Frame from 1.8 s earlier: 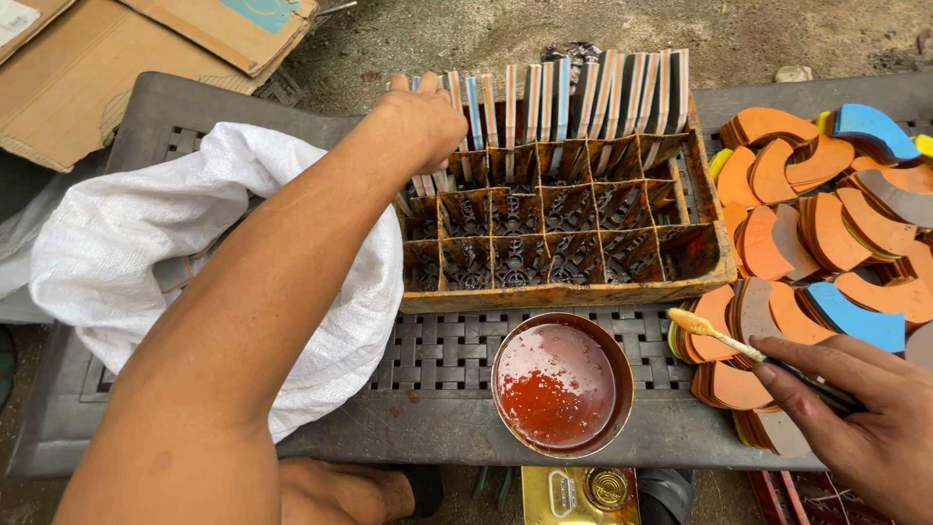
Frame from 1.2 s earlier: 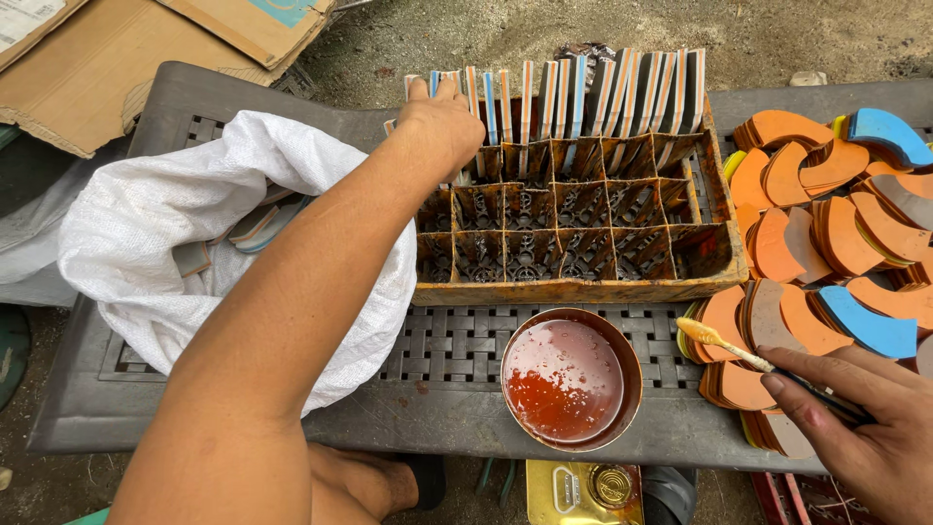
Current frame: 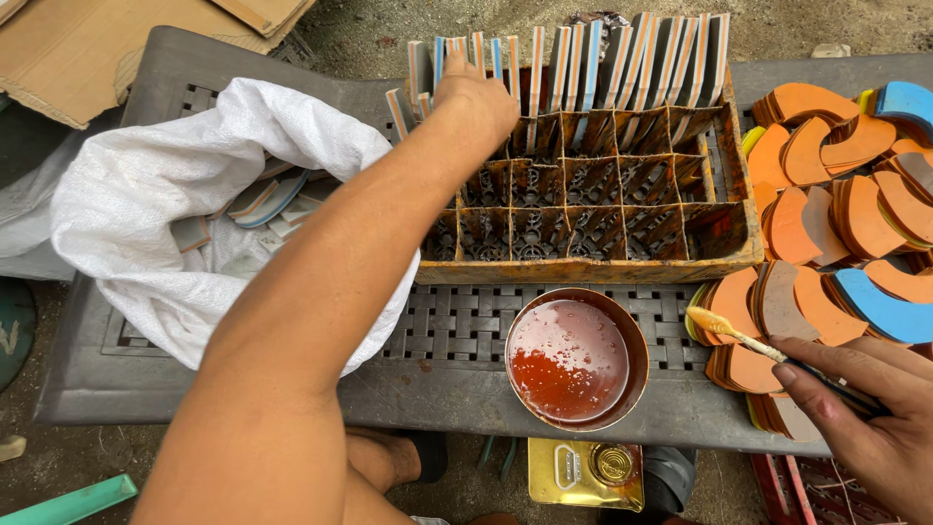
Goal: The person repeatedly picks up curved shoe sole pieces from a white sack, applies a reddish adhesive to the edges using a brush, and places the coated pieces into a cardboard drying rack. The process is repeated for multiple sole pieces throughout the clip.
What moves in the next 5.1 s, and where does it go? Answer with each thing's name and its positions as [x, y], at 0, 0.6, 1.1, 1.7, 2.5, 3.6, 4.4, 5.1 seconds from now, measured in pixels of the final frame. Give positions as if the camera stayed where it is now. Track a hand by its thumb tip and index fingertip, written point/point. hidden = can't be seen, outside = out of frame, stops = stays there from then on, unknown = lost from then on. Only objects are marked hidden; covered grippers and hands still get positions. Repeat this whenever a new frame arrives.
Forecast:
glue-coated toothbrush: [776, 354] [779, 363] [784, 370] [785, 373] [763, 367] [757, 362] [610, 374] [580, 352]
left hand: [458, 154]/[486, 109] [459, 164]/[482, 128] [467, 162]/[490, 112] [467, 156]/[491, 116] [488, 140]/[461, 114] [316, 221]/[323, 207] [340, 234]/[310, 199] [401, 348]/[391, 327]
right hand: [781, 374]/[788, 345] [785, 382]/[796, 360] [793, 389]/[801, 359] [796, 392]/[803, 364] [775, 392]/[781, 368] [759, 385]/[766, 356] [621, 396]/[621, 363] [612, 379]/[612, 368]

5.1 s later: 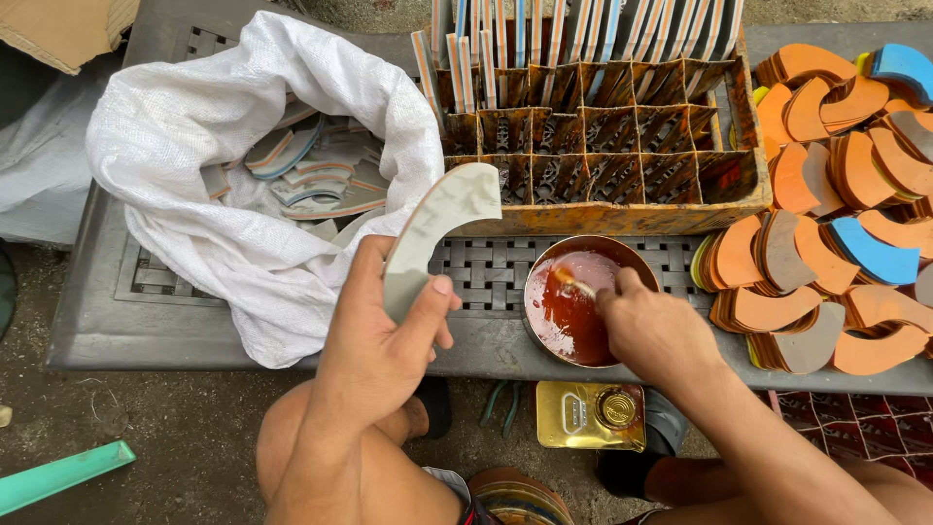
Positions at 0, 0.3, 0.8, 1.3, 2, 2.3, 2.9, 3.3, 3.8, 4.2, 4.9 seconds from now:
glue-coated toothbrush: [595, 296] [708, 315] [595, 368] [699, 344] [637, 307] [693, 265] [663, 276] [686, 266] [648, 332] [658, 338] [664, 325]
curved gray layered sole piece: [429, 227] [441, 213] [464, 219] [449, 209] [586, 272] [587, 268] [567, 258] [569, 258] [587, 285] [598, 294] [599, 289]
left hand: [439, 271]/[424, 254] [459, 264]/[442, 242] [481, 276]/[460, 244] [467, 271]/[451, 240] [596, 330]/[588, 306] [593, 332]/[587, 310] [579, 327]/[572, 299] [583, 327]/[570, 309] [590, 347]/[586, 308] stops
right hand: [627, 319]/[626, 311] [715, 346]/[714, 317] [610, 388]/[603, 360] [732, 372]/[691, 361] [654, 335]/[651, 299] [695, 297]/[701, 263] [660, 303]/[674, 270] [685, 294]/[699, 263] [678, 356]/[656, 319] [702, 365]/[669, 324] [702, 353]/[682, 314]

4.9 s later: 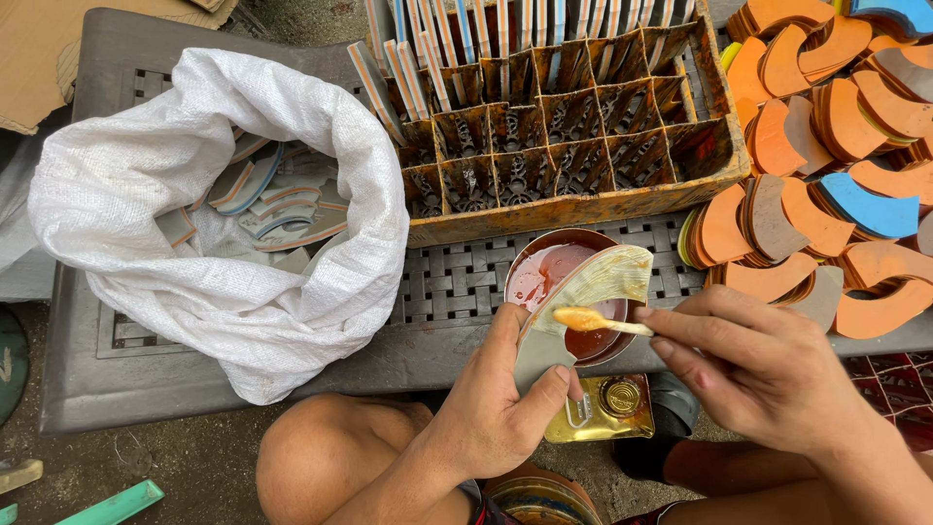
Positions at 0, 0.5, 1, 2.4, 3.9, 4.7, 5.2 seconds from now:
glue-coated toothbrush: [639, 330] [630, 331] [613, 286] [689, 315] [734, 311] [636, 327] [612, 349]
curved gray layered sole piece: [564, 302] [555, 291] [539, 280] [582, 342] [590, 350] [567, 313] [567, 307]
left hand: [562, 371]/[560, 326] [555, 359]/[549, 324] [555, 353]/[538, 332] [518, 372]/[539, 328] [505, 379]/[536, 336] [501, 357]/[515, 311] [502, 351]/[513, 309]
right hand: [681, 357]/[655, 318] [666, 352]/[648, 319] [627, 323]/[626, 283] [721, 343]/[707, 308] [746, 322]/[739, 286] [669, 359]/[650, 320] [666, 380]/[636, 335]

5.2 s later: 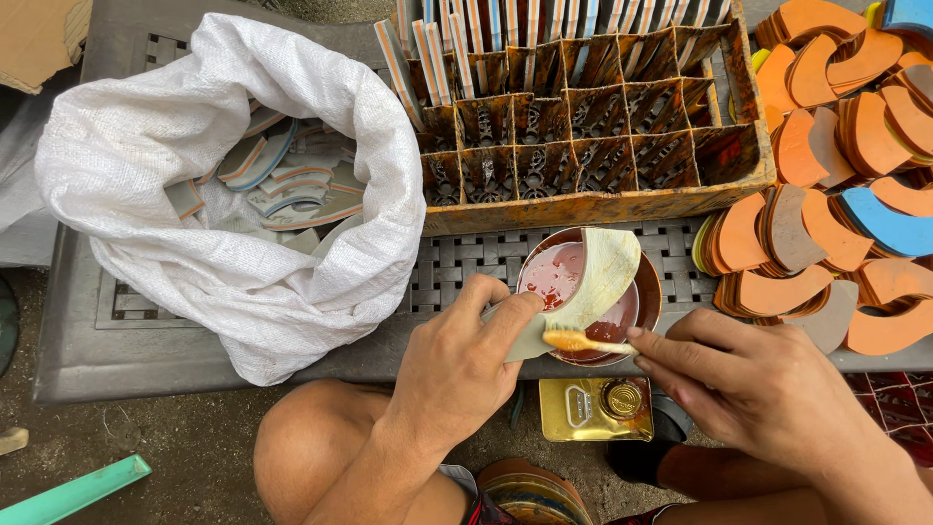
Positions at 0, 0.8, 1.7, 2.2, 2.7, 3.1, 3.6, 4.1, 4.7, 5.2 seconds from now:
glue-coated toothbrush: [627, 349] [677, 318] [834, 265] [818, 260] [817, 274] [810, 281] [797, 281] [795, 281] [777, 288] [741, 301]
curved gray layered sole piece: [586, 303] [587, 314] [554, 281] [452, 21] [490, 35] [496, 58] [502, 66] [502, 58] [502, 48] [502, 48]
left hand: [516, 345]/[532, 303] [517, 352]/[537, 308] [524, 348]/[506, 273] [443, 58]/outside [485, 15]/outside [496, 57]/outside [505, 68]/[524, 13] [503, 83]/[534, 4] [360, 12]/[350, 1] [302, 186]/[309, 158]
right hand: [681, 382]/[653, 336] [711, 350]/[697, 312] [834, 282]/[842, 251] [833, 290]/[833, 255] [822, 297]/[828, 260] [820, 302]/[824, 265] [801, 297]/[808, 267] [804, 301]/[810, 270] [781, 308]/[782, 275] [749, 322]/[749, 289]

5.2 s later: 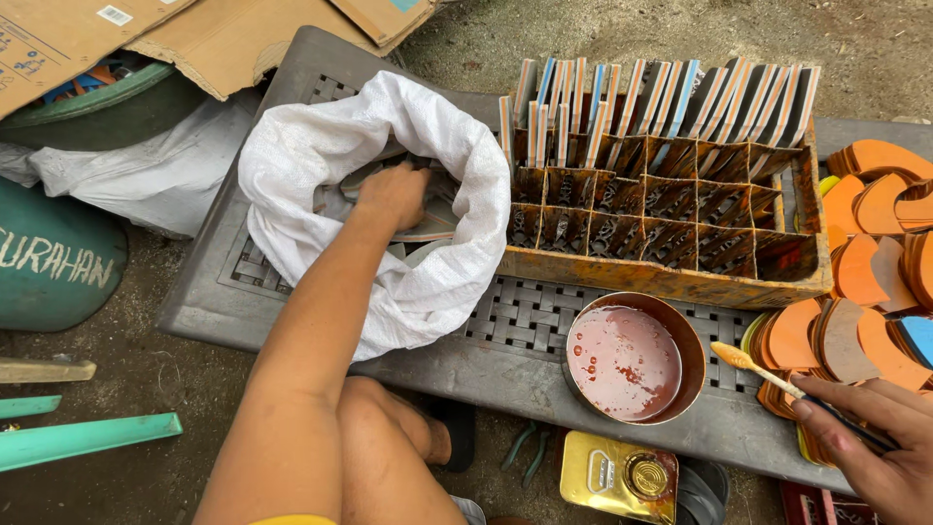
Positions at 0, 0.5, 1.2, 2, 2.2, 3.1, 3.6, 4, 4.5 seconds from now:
glue-coated toothbrush: [796, 391] [736, 393] [619, 372] [667, 394] [641, 405] [777, 382] [710, 355] [694, 357] [731, 349]
curved gray layered sole piece: hidden hidden [352, 191] [529, 292] [540, 288] [618, 325] [634, 334] [631, 327] [610, 315]
left hand: [414, 207]/[424, 186] [471, 214]/[438, 187] [366, 198]/[350, 161] [521, 314]/[537, 299] [538, 326]/[546, 312] [615, 376]/[615, 363] [631, 389]/[632, 368] [628, 389]/[629, 363] [617, 381]/[611, 357]
right hand: [802, 412]/[805, 382] [752, 418]/[749, 385] [645, 387]/[648, 386] [679, 413]/[686, 392] [645, 432]/[653, 406] [768, 407]/[785, 372] [718, 387]/[722, 354] [702, 382]/[716, 351] [714, 378]/[732, 348]

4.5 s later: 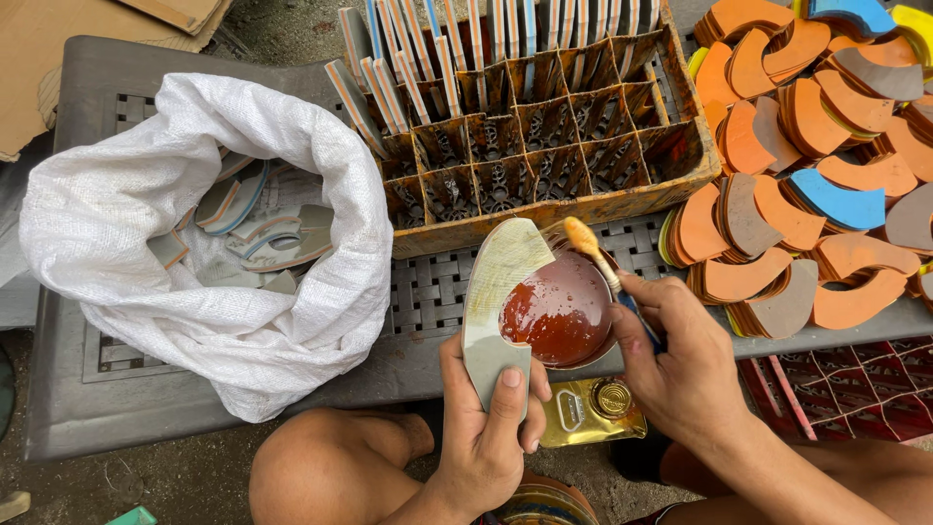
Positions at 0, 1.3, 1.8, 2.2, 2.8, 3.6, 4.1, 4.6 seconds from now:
glue-coated toothbrush: [618, 289] [611, 338] [596, 343] [602, 336] [613, 319] [832, 247] [611, 351] [671, 303]
curved gray layered sole piece: [488, 296] [541, 319] [537, 318] [526, 309] [515, 306] [543, 321] [544, 331] [562, 358]
left hand: [511, 368]/[505, 339] [539, 386]/[542, 350] [536, 384]/[538, 346] [527, 376]/[528, 337] [520, 370]/[522, 337] [503, 379]/[500, 327] [509, 383]/[501, 335] [508, 395]/[520, 356]
right hand: [611, 323]/[618, 288] [664, 359]/[617, 322] [671, 362]/[618, 328] [659, 355]/[620, 321] [625, 338]/[612, 303] [779, 281]/[787, 255] [672, 376]/[615, 330] [717, 333]/[686, 296]

